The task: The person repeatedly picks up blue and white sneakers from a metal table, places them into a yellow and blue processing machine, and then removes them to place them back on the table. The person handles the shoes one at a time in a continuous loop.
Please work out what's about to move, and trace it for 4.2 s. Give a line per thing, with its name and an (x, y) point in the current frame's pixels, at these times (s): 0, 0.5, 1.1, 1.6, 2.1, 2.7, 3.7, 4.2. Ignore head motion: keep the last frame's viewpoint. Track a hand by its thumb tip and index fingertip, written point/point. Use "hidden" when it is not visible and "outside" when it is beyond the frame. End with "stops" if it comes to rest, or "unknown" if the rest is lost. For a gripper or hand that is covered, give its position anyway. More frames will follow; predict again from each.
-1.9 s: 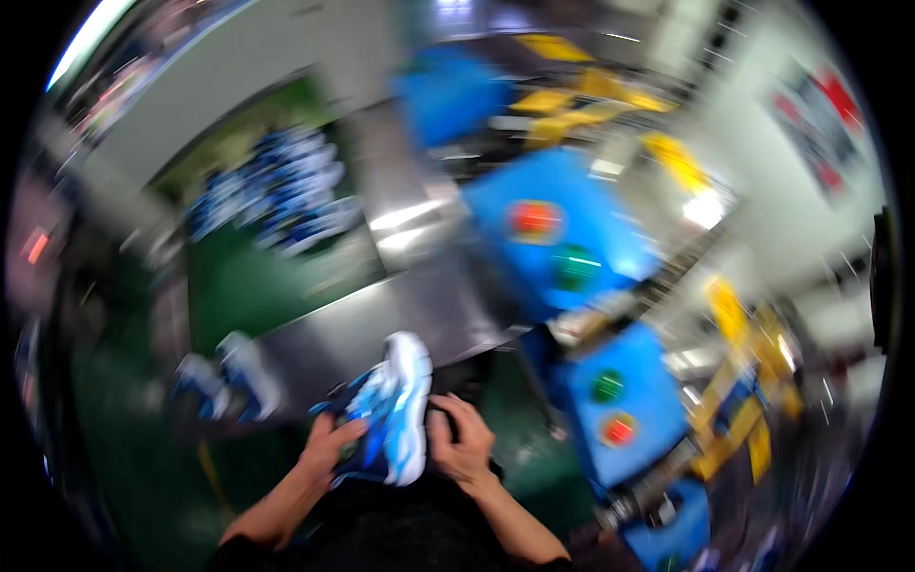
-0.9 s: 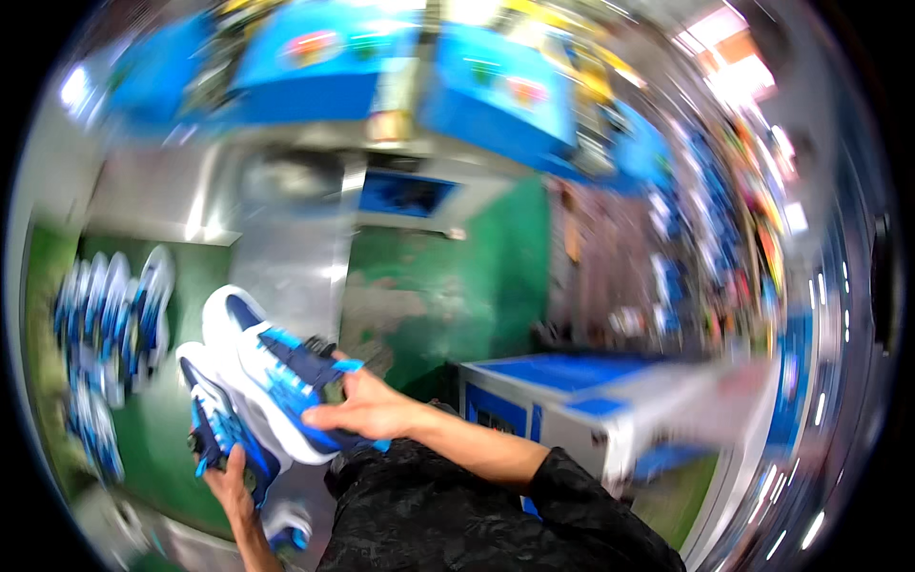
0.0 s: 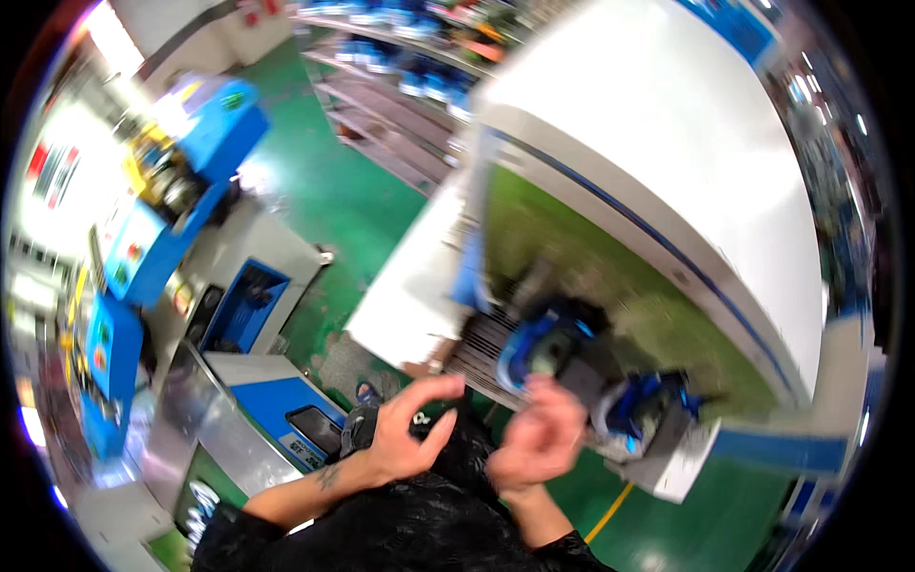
blue and white sneaker: (218, 510) (218, 510) (204, 546) (163, 500) (102, 380) (83, 342) (89, 335) (89, 335)
blue and white sneaker: hidden hidden hidden (51, 369) (74, 341) (68, 427) (114, 462) outside
left hand: (453, 417)/(457, 385) outside outside (162, 512)/(166, 503) (86, 344)/(85, 364) (104, 466)/(108, 460) (151, 479)/(158, 472) (349, 566)/outside
right hand: (527, 421)/(542, 401) (218, 534)/(193, 525) (214, 556)/(203, 545) (162, 503)/(152, 478) (97, 383)/(106, 370) (76, 332)/(81, 337) (121, 351)/(107, 338) (188, 426)/(190, 423)

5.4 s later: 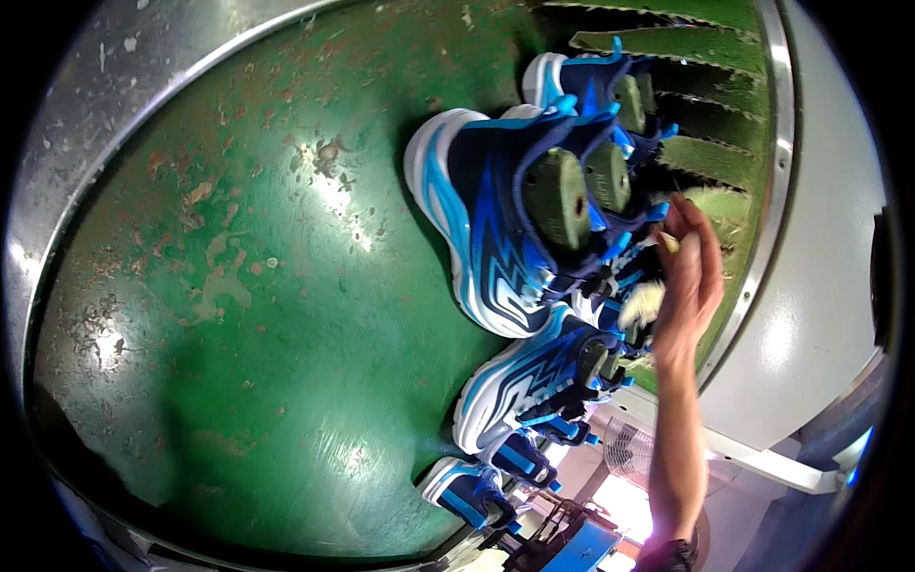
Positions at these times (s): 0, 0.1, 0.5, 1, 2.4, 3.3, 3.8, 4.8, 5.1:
blue and white sneaker: (500, 222) (500, 222) (489, 286) outside outside outside outside hidden hidden
right hand: (668, 234)/(673, 200) (571, 273)/(622, 195) (468, 370)/(548, 296) outside outside outside outside outside unknown

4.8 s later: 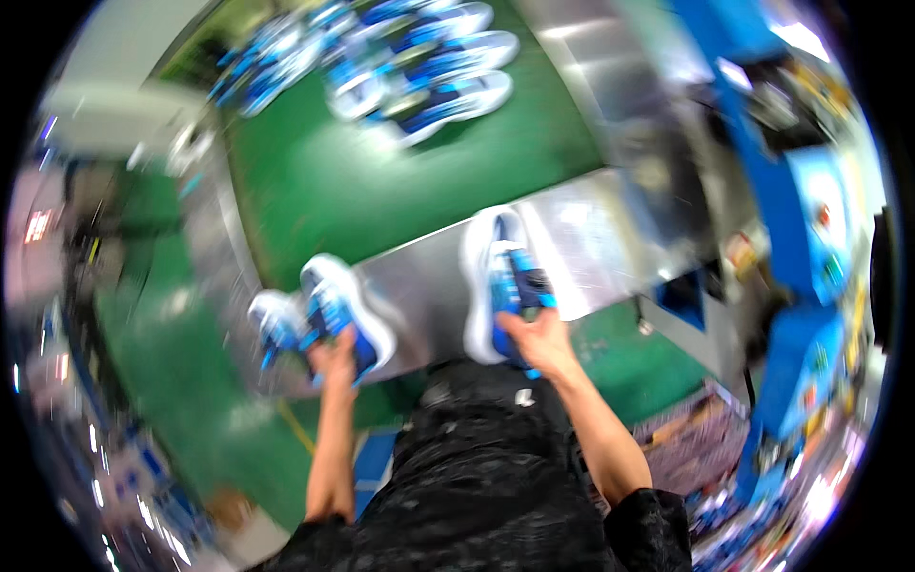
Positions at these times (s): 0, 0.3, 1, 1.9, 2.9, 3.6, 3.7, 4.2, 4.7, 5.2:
blue and white sneaker: hidden hidden hidden hidden hidden (816, 84) (786, 25) (538, 29) (703, 82) (531, 292)
blue and white sneaker: (346, 315) (502, 304) outside hidden hidden hidden hidden hidden hidden hidden
blue and white sneaker: (508, 286) (596, 405) outside hidden hidden hidden hidden hidden hidden hidden
blue and white sneaker: (450, 107) hidden hidden (406, 107) (784, 368) (854, 177) (834, 115) (776, 85) hidden hidden
left hand: (351, 330)/(324, 311) (441, 351)/(457, 272) outside (303, 185)/(290, 171) (743, 258)/(736, 202) (797, 62)/(780, 51) (742, 9)/outside (469, 51)/(477, 68) (614, 89)/(617, 86) (484, 301)/(477, 287)
right hand: (501, 320)/(522, 288) (553, 489)/(624, 445) outside (443, 131)/(425, 92) (741, 373)/(741, 339) (827, 239)/(818, 228) (830, 171)/(815, 166) (778, 77)/(795, 96) (778, 255)/(811, 231) (679, 357)/(681, 332)

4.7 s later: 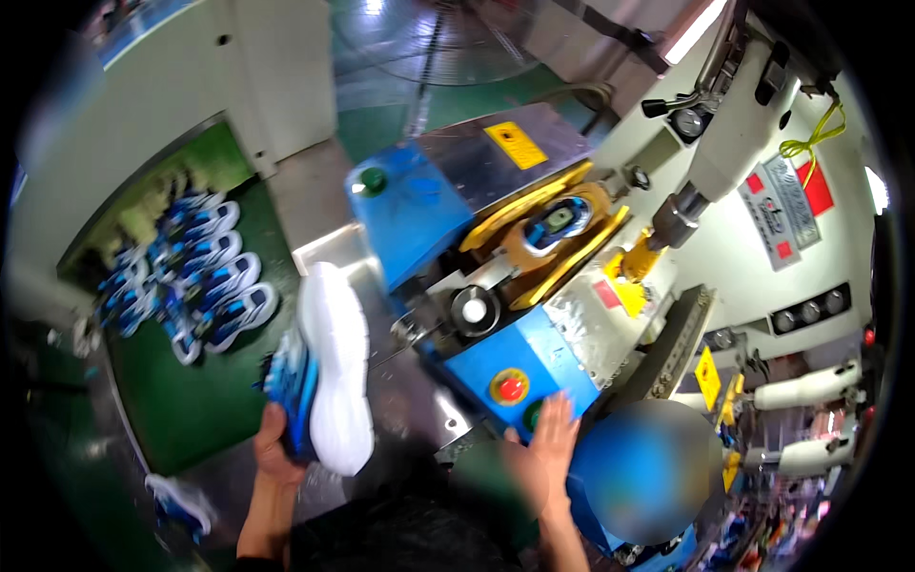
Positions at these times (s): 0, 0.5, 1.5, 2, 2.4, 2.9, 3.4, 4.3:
blue and white sneaker: (322, 372) (275, 514) (225, 510) (225, 510) hidden hidden hidden hidden
blue and white sneaker: hidden hidden hidden hidden (723, 491) (682, 415) (710, 536) (535, 534)
blue and white sneaker: (137, 310) (137, 310) (130, 370) (147, 463) (519, 569) outside (712, 487) (722, 446)
left hand: (266, 404)/(288, 380) (259, 518)/(261, 508) (154, 416)/(141, 409) (145, 468)/(177, 444) outside/(491, 543) (675, 413)/(678, 374) (650, 546)/(639, 488) (464, 529)/(458, 505)
right hand: (515, 424)/(550, 387) (435, 528)/(433, 509) (129, 374)/(122, 350) (183, 546)/(148, 507) outside/(526, 564) outside (713, 494)/(702, 485) (662, 455)/(690, 433)

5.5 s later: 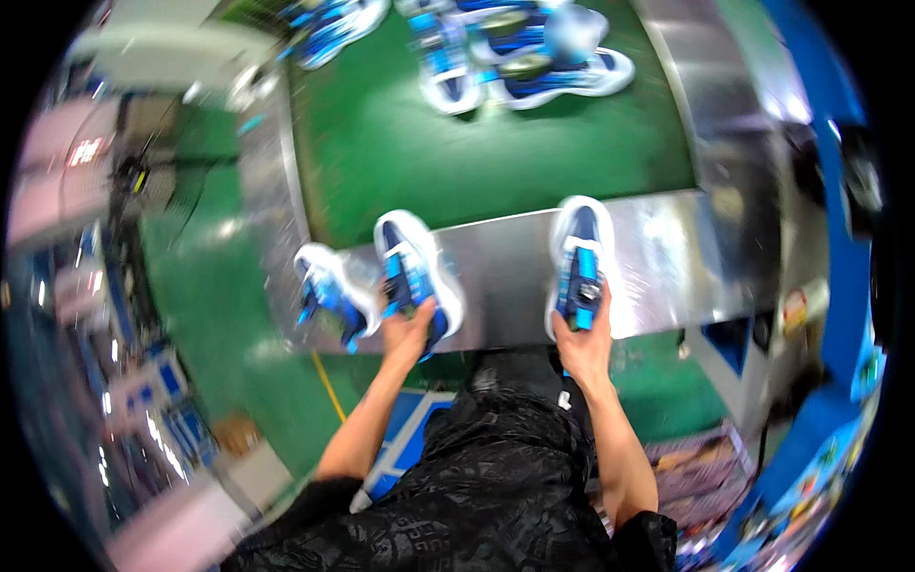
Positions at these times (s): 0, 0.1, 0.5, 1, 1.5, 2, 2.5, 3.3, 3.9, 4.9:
blue and white sneaker: (417, 282) (412, 266) (632, 393) outside hidden hidden hidden hidden hidden hidden
blue and white sneaker: (579, 269) (591, 286) outside outside hidden hidden hidden hidden hidden hidden
blue and white sneaker: (560, 77) (560, 77) (560, 77) (560, 77) (560, 77) (568, 108) (434, 240) (860, 402) hidden hidden
left hand: (427, 303)/(396, 286) (420, 290)/(399, 268) (562, 459)/(634, 402) outside (507, 420)/(532, 410) (363, 146)/(352, 127) (383, 203)/(456, 208) unknown
right hand: (562, 313)/(605, 281) (563, 320)/(594, 287) outside (371, 563)/(360, 568) (522, 547)/(540, 546) (572, 131)/(561, 81) (496, 376)/(470, 288) (806, 485)/(824, 440) unknown

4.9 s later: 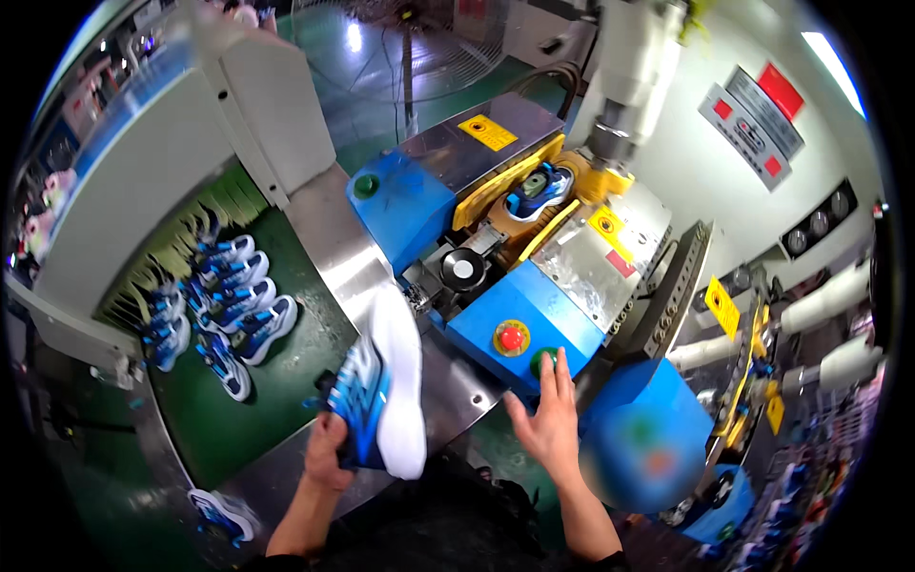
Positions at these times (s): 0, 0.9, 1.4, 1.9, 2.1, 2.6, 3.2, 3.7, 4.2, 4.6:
blue and white sneaker: (375, 383) (332, 532) hidden hidden hidden hidden hidden hidden hidden hidden
blue and white sneaker: hidden hidden (733, 371) (733, 371) (733, 371) (733, 371) (733, 371) (733, 371) (720, 348) (740, 384)
blue and white sneaker: (224, 365) (224, 365) (224, 365) (224, 365) (224, 365) (224, 365) (210, 437) (497, 473) (658, 526) (679, 507)
left hand: (339, 421)/(347, 395) (304, 469)/(317, 467) unknown
right hand: (512, 399)/(551, 354) (353, 558)/(391, 515) unknown

